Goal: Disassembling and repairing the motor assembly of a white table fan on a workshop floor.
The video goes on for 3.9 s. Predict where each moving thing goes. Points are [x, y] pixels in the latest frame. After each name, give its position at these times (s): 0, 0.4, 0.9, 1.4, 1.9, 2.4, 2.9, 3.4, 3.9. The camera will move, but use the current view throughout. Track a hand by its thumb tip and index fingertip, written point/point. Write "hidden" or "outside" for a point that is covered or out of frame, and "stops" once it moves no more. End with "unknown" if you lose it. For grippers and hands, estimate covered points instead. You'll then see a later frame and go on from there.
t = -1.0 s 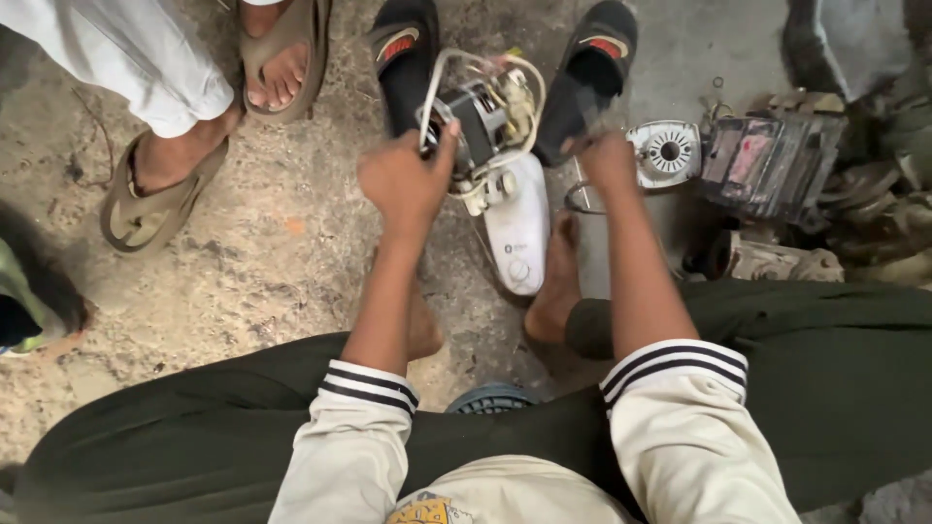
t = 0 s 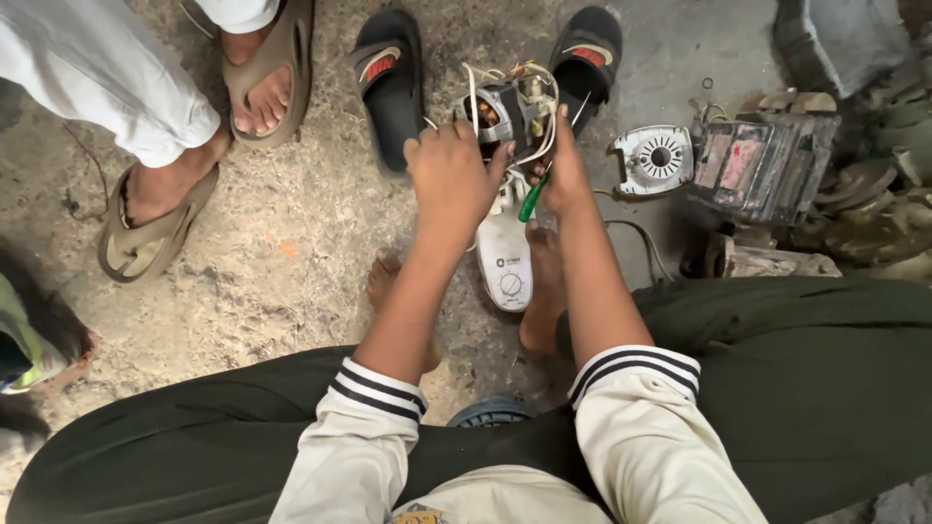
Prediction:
white table fan body with exposed motor: [502, 182] [499, 192] [493, 204] [487, 217] [458, 229] [465, 214] [474, 220] [471, 228] [461, 237]
green-handled screwdriver: [550, 167] [560, 167] [550, 180] [548, 164] [522, 184] [497, 203] [509, 217] [529, 182] [508, 126]
left hand: [511, 145]/[466, 142] [524, 142]/[480, 133] [487, 120]/[486, 121] [459, 130]/[455, 133] [428, 154]/[426, 141] [374, 176]/[353, 152] [464, 133]/[469, 125] [417, 137]/[434, 139] [425, 156]/[428, 152]
right hand: [565, 106]/[536, 135] [567, 114]/[552, 129] [548, 136]/[539, 137] [527, 128]/[527, 134] [465, 176]/[473, 147] [483, 160]/[482, 142] [490, 180]/[493, 169] [494, 176]/[492, 169] [481, 136]/[497, 130]

